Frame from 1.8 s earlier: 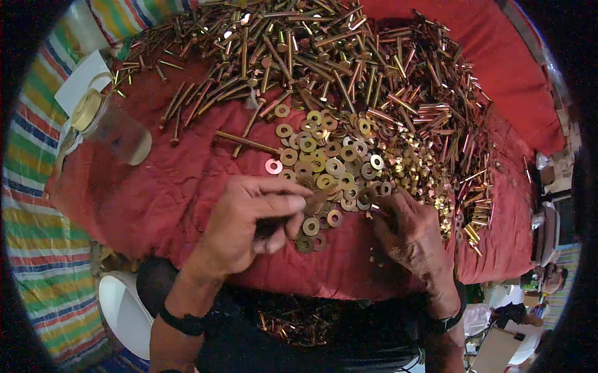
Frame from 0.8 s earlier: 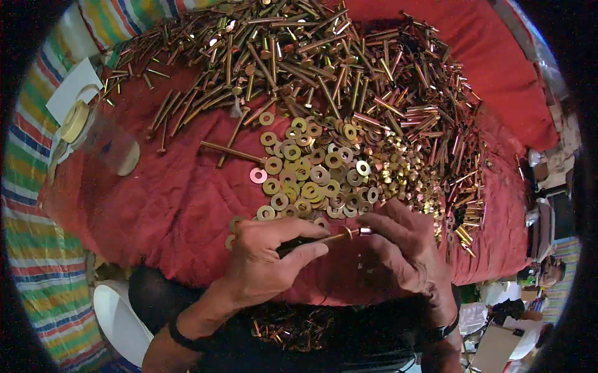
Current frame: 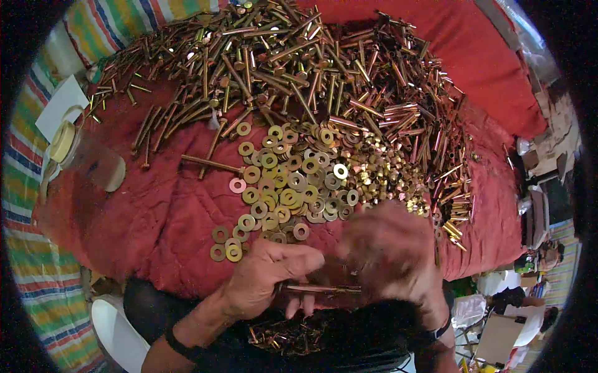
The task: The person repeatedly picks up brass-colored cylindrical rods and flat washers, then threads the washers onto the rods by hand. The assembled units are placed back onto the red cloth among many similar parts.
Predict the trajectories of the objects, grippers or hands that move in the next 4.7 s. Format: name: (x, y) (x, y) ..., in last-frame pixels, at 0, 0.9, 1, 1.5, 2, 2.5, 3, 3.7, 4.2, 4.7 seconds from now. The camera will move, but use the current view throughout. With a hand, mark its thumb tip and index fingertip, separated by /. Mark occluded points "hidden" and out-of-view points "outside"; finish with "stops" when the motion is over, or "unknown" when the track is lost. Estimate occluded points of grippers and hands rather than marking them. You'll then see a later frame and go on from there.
long brass bolt: (313, 289) (323, 269) (325, 271) (311, 242) (313, 264) (305, 263) (301, 257) (313, 266) (315, 267) (327, 304)
brass tube sleeve: (322, 289) (328, 269) (330, 270) (317, 239) (318, 263) (309, 262) (306, 255) (319, 266) (324, 265) hidden
small brass nut: hidden hidden hidden (362, 201) (342, 260) (344, 255) (340, 247) (345, 262) (343, 261) (352, 309)
left hand: (318, 262)/(335, 268) (323, 273)/(332, 260) (323, 273)/(332, 257) (309, 247)/(314, 242) (304, 259)/(306, 279) (315, 269)/(306, 262) (307, 265)/(306, 258) (314, 271)/(315, 267) (313, 267)/(317, 266) (323, 293)/(319, 294)
right hand: (353, 259)/(345, 233) (375, 192)/(379, 177) (371, 189)/(373, 173) (367, 207)/(364, 194) (350, 271)/(347, 253) (345, 263)/(343, 245) (345, 266)/(357, 240) (342, 270)/(347, 245) (340, 274)/(342, 251) (380, 220)/(383, 244)

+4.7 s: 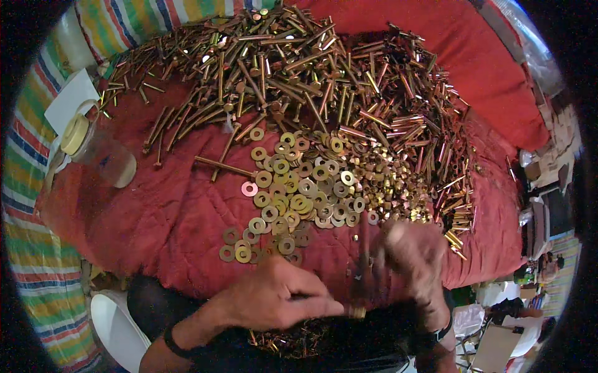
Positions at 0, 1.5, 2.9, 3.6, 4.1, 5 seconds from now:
long brass bolt: (225, 167) (310, 250) (318, 269) (328, 269) (309, 252) (317, 258)
flat brass washer: hidden (358, 222) (332, 269) hidden hidden hidden
brass tube sleeve: hidden hidden (360, 263) (331, 268) (315, 250) (324, 257)
left hand: (329, 295)/(325, 297) (302, 262)/(310, 250) (310, 268)/(310, 260) (332, 275)/(338, 267) (314, 255)/(319, 246) (319, 257)/(320, 265)
right hand: (386, 227)/(388, 250) (366, 229)/(365, 219) (362, 277)/(355, 255) (375, 221)/(376, 209) (368, 223)/(373, 212) (357, 255)/(360, 238)

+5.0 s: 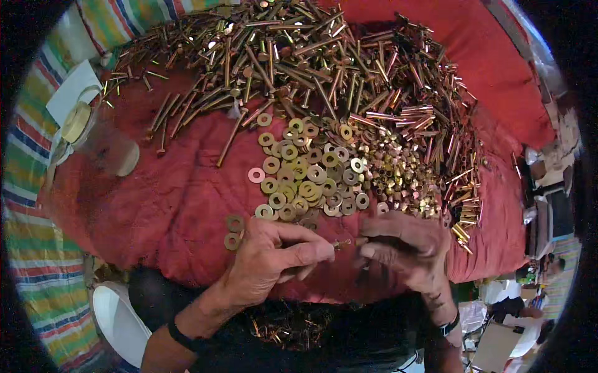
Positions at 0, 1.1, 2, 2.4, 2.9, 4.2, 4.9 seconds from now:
long brass bolt: (327, 247) (335, 263) (336, 262) (333, 256) (332, 268) (333, 266) (302, 341)
brass tube sleeve: (334, 246) (342, 260) (343, 259) (338, 255) (336, 267) (338, 265) (303, 338)
small brass nut: (361, 242) (363, 255) (364, 254) (365, 245) (368, 261) (363, 263) (291, 360)
left hand: (328, 246)/(329, 255) (331, 274)/(332, 259) (333, 275)/(339, 259) (338, 265)/(332, 254) (342, 280)/(337, 267) (340, 274)/(339, 265) (332, 299)/(333, 293)
right hand: (367, 245)/(370, 227) (362, 257)/(366, 250) (368, 251)/(368, 244) (388, 226)/(373, 237) (368, 264)/(373, 257) (363, 279)/(361, 252) (435, 182)/(427, 197)

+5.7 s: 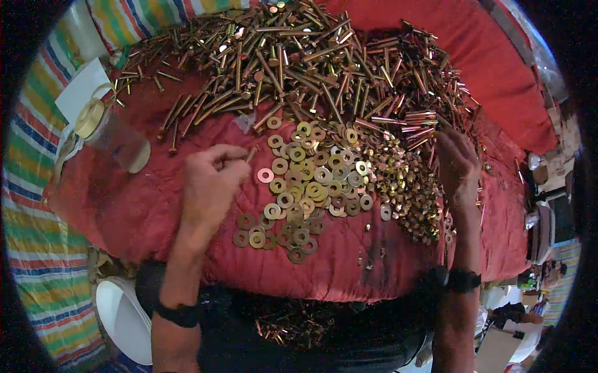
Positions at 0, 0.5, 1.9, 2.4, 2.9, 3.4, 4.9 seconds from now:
long brass bolt: (248, 160) (301, 213) (319, 228) (308, 222) (320, 230) (323, 244) (325, 262)
flat brass washer: hidden (353, 212) (341, 225) (329, 216) (338, 227) hidden hidden
brass tube sleeve: hidden hidden (397, 194) (360, 218) (386, 212) (337, 241) (328, 262)
left hand: (237, 175)/(239, 162) (305, 229)/(312, 207) (316, 232)/(314, 229) (304, 225)/(300, 221) (311, 237)/(306, 231) (303, 216)/(315, 227) (325, 266)/(334, 255)
right hand: (437, 151)/(437, 131) (362, 217)/(364, 203) (383, 216)/(387, 183) (367, 233)/(364, 210) (394, 208)/(391, 195) (349, 240)/(349, 214) (368, 196)/(368, 178)

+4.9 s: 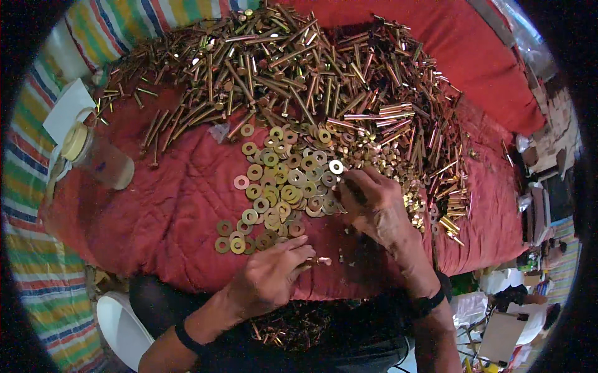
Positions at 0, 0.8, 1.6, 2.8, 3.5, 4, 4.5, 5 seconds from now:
long brass bolt: (305, 263) (292, 227) (301, 245) (300, 252) (310, 251) (309, 251) (307, 255) (303, 246)
brass tube sleeve: (309, 262) (300, 225) (308, 244) (305, 251) (316, 248) (318, 249) (314, 253) (309, 245)
small brass nut: hidden (346, 211) (337, 239) (345, 243) (342, 237) (342, 244) (344, 240) (341, 237)
left hand: (308, 266)/(315, 255) (296, 229)/(298, 231) (305, 248)/(303, 246) (310, 258)/(304, 250) (310, 258)/(304, 243) (305, 248)/(306, 262) (307, 262)/(304, 251) (312, 255)/(309, 248)
right hand: (346, 194)/(345, 176) (351, 216)/(339, 203) (337, 252)/(335, 227) (339, 249)/(342, 233) (345, 228)/(341, 231) (342, 258)/(345, 236) (345, 240)/(344, 238) (346, 253)/(347, 222)

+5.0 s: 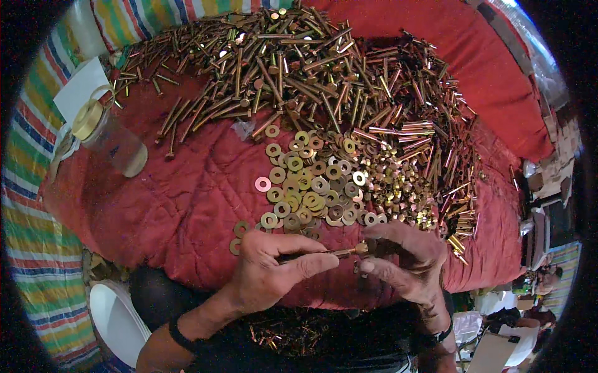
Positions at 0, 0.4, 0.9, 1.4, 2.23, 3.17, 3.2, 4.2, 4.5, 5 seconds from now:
long brass bolt: hidden hidden hidden hidden hidden hidden hidden (316, 241) (328, 256) (327, 258)
flat brass washer: hidden hidden hidden hidden hidden (382, 222) (382, 222) (373, 220) (358, 244) (351, 257)
brass tube sleeve: hidden hidden hidden hidden hidden hidden hidden (402, 220) (382, 254) (368, 256)
left hand: (333, 264)/(328, 257) (333, 268)/(331, 259) (334, 266)/(333, 261) (331, 266)/(332, 264) (285, 206)/(285, 199) (271, 126)/(263, 119) (269, 126)/(263, 120) (319, 231)/(328, 235) (335, 262)/(335, 247) (335, 266)/(336, 254)
right hand: (365, 264)/(368, 233) (365, 262)/(374, 243) (370, 256)/(385, 227) (363, 267)/(376, 229) (423, 171)/(424, 164) (404, 204)/(399, 200) (394, 216)/(391, 211) (384, 219)/(383, 216) (362, 250)/(364, 243) (375, 263)/(366, 238)

